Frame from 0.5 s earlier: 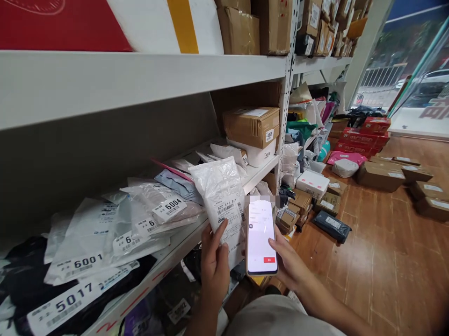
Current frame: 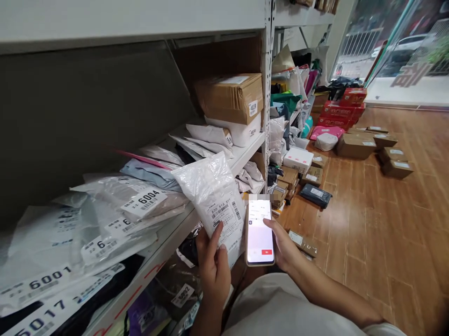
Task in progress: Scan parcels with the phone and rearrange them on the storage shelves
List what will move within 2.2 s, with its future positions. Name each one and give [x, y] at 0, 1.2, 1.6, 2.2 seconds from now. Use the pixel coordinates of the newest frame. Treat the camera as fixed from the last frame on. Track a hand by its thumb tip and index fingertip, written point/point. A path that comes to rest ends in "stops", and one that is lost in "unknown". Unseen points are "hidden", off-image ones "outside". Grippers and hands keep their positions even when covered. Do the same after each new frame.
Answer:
white plastic mailer bag with shipping label: [215, 203] [208, 211] [210, 212] [219, 216]
smartphone with lit screen: [260, 231] [260, 233] [262, 232] [269, 230]
left hand: [220, 244]/[220, 225] [213, 248]/[210, 230] [213, 247]/[210, 229] [213, 248]/[204, 232]
right hand: [262, 222]/[260, 218] [265, 240]/[260, 215] [265, 226]/[262, 212] [286, 258]/[270, 215]

